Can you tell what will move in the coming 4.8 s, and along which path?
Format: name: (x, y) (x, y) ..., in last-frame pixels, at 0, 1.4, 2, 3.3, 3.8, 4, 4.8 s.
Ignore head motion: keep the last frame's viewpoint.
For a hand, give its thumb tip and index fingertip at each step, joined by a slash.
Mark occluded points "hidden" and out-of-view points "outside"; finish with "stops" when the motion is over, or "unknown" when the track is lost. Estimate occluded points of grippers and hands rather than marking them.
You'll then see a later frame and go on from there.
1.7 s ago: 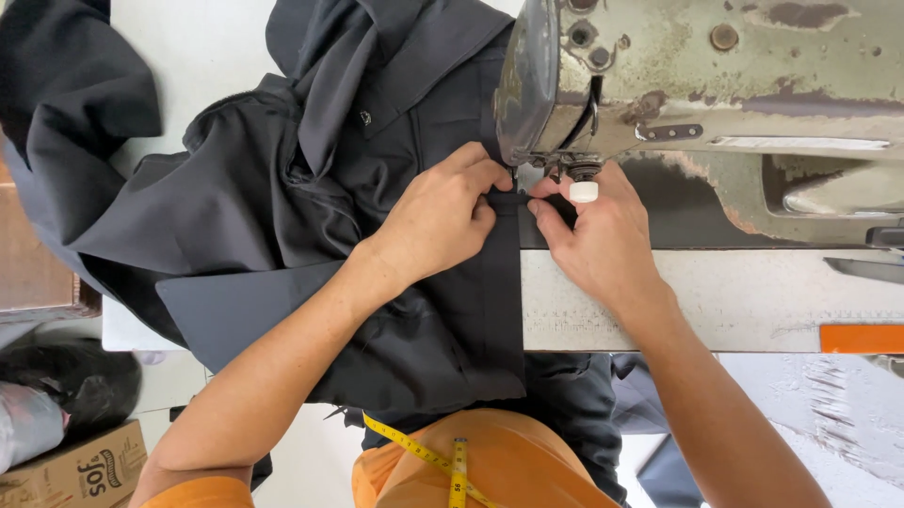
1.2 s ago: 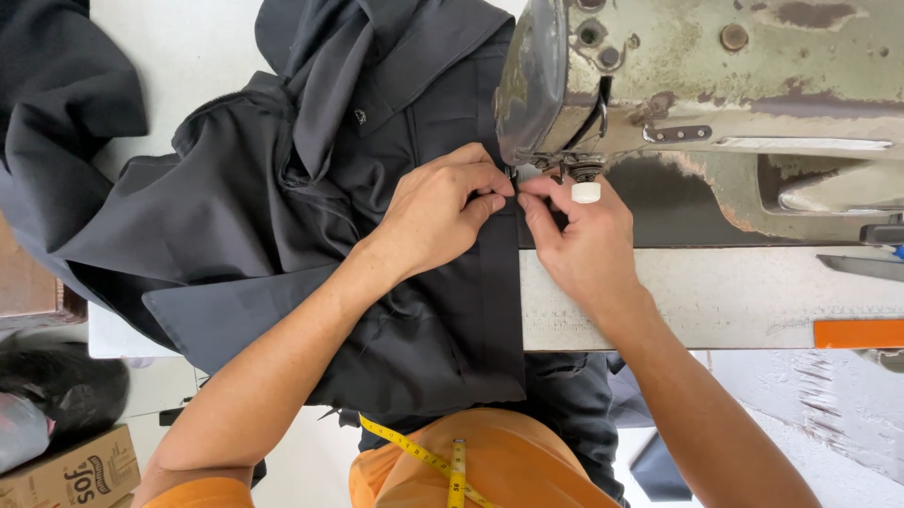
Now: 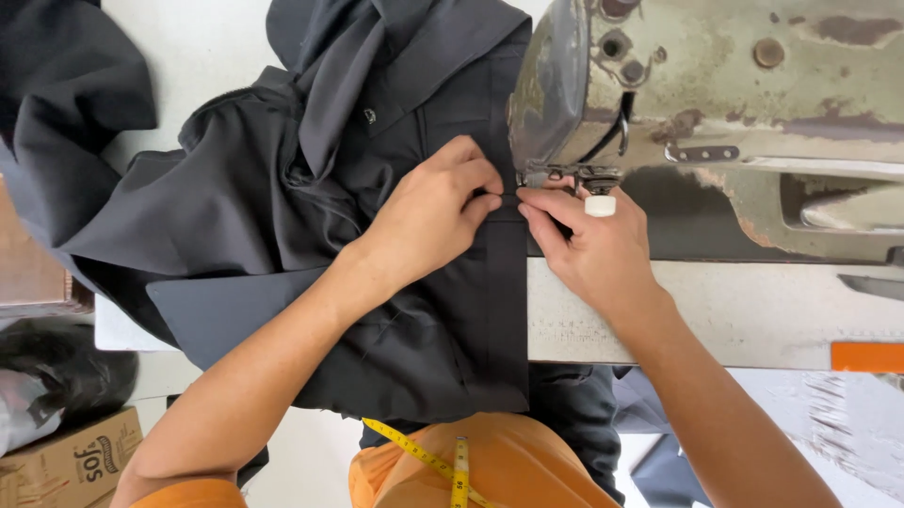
left hand: (490, 196)/(491, 191) (504, 197)/(500, 196) (498, 193)/(495, 202) (502, 204)/(501, 200) (504, 205)/(503, 202) (506, 204)/(503, 200) (508, 184)/(501, 179)
right hand: (534, 203)/(525, 201) (528, 211)/(529, 206) (534, 199)/(527, 193) (512, 263)/(510, 226) (513, 264)/(511, 228) (515, 265)/(513, 229) (518, 259)/(514, 219)

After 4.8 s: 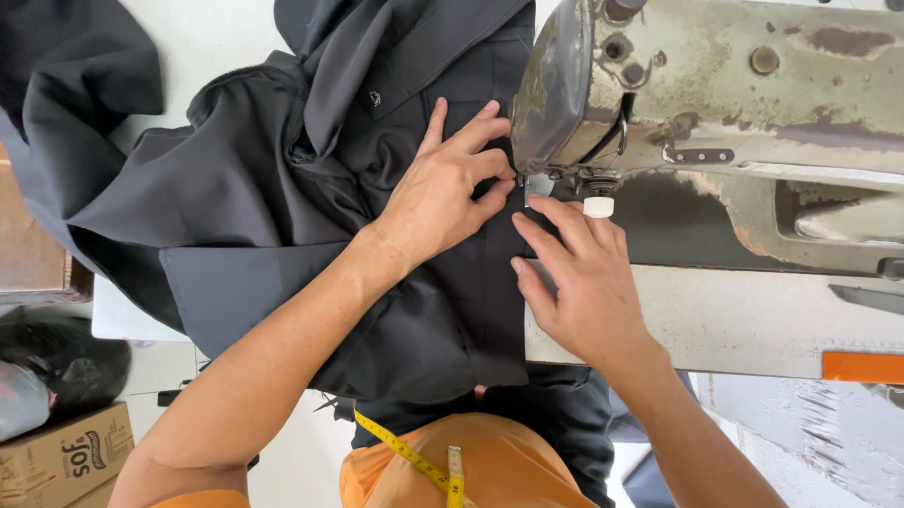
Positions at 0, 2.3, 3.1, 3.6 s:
left hand: (512, 185)/(505, 180) (517, 213)/(511, 155) (516, 216)/(511, 156) (519, 222)/(513, 163)

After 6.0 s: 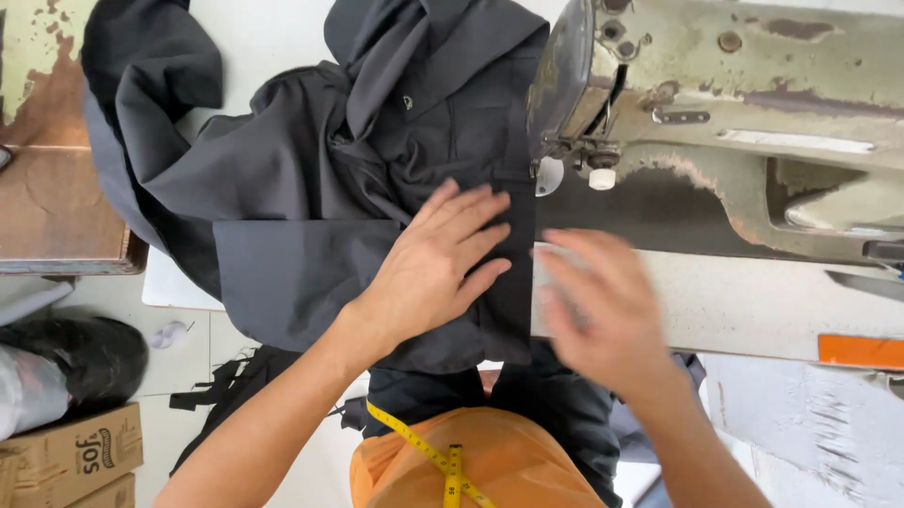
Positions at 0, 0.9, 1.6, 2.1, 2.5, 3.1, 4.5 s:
dark grey trousers: (356, 167) (356, 169) (361, 166) (360, 168) (360, 168) (361, 166) (364, 148)
left hand: (505, 268)/(506, 231) (503, 204)/(499, 205) (525, 213)/(529, 213) (524, 212)/(533, 196) (523, 205)/(516, 212) (519, 201)/(521, 186) (524, 191)/(520, 183)
right hand: (565, 286)/(554, 255) (531, 301)/(526, 276) (559, 205)/(561, 201) (541, 212)/(541, 215) (549, 212)/(545, 208) (542, 214)/(541, 210) (542, 198)/(545, 190)

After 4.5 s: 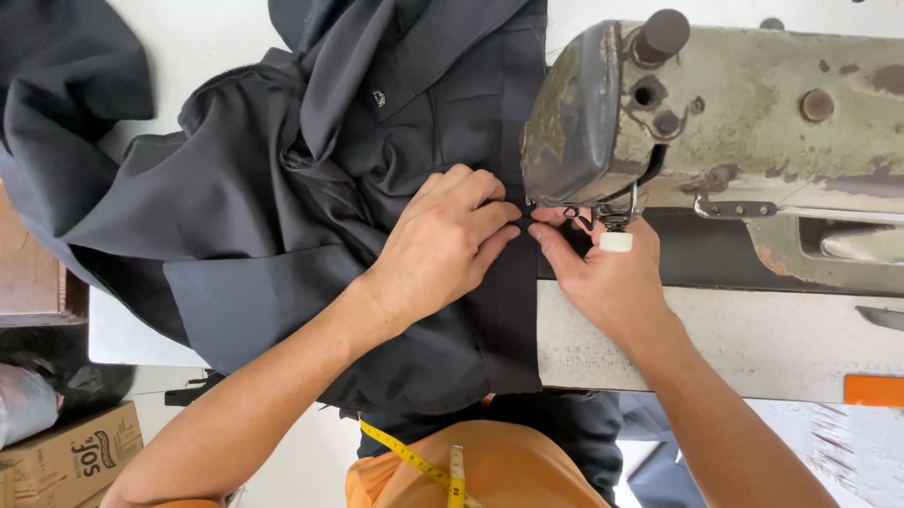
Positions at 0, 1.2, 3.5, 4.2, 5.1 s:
left hand: (516, 230)/(512, 220) (485, 221)/(484, 210) (516, 202)/(507, 212) stops
right hand: (537, 230)/(541, 221) (539, 256)/(534, 225) (865, 307)/outside (872, 310)/(873, 285) (868, 306)/(869, 284)

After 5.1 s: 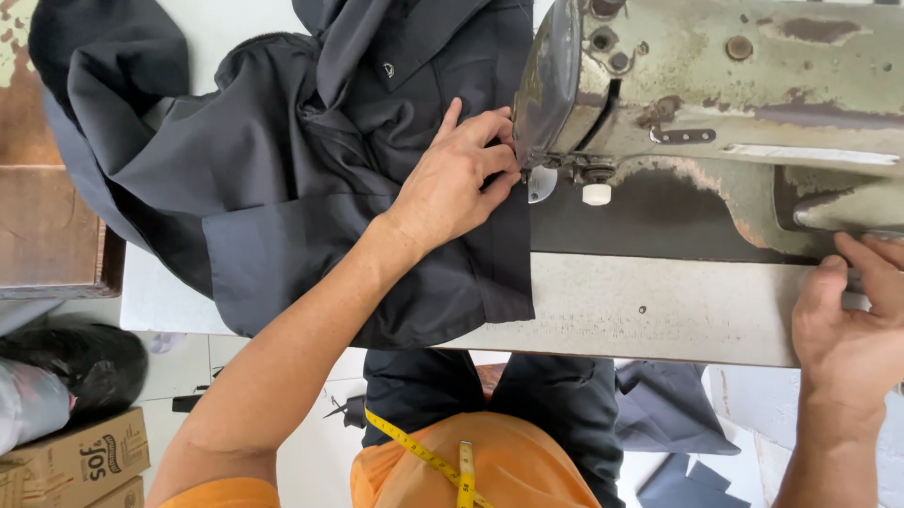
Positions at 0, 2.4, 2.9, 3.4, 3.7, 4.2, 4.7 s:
dark grey trousers: (339, 147) (315, 139) (303, 144) stops
left hand: (511, 169)/(506, 183) (494, 208)/(491, 134) (531, 184)/(498, 161) (530, 168)/(522, 173) (506, 202)/(498, 217) (560, 250)/(569, 243) (592, 264)/(584, 267)

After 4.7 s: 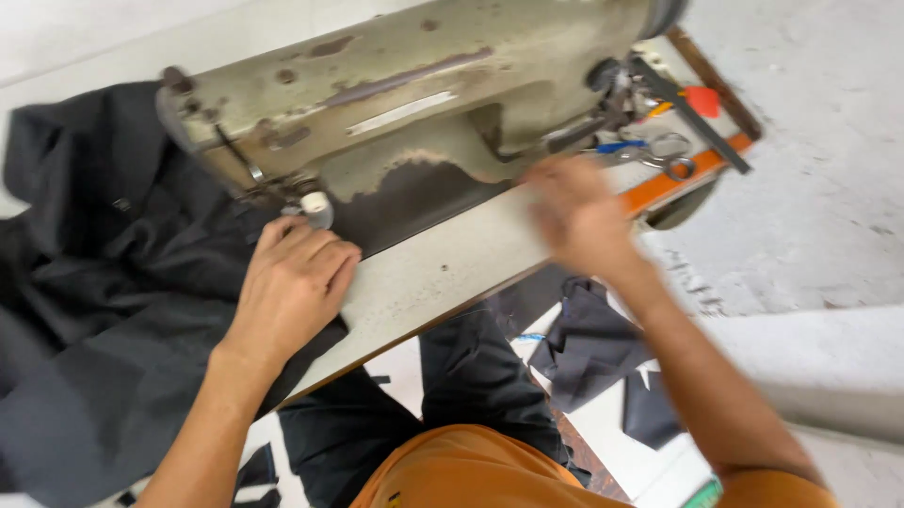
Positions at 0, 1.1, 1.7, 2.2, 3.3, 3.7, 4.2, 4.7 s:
large metal scissors: (638, 154) (430, 246) (495, 202) (491, 191) stops
left hand: (357, 254)/(353, 259) (333, 250)/(324, 262) (279, 215)/(280, 211) (279, 216)/(285, 220) (288, 218)/(283, 235) stops
right hand: (534, 202)/(525, 186) (358, 257)/(379, 252) (428, 201)/(420, 181) (322, 210)/(311, 210) (330, 208)/(318, 210) (330, 210)/(321, 206) (331, 210)/(322, 205) (304, 212)/(301, 210)

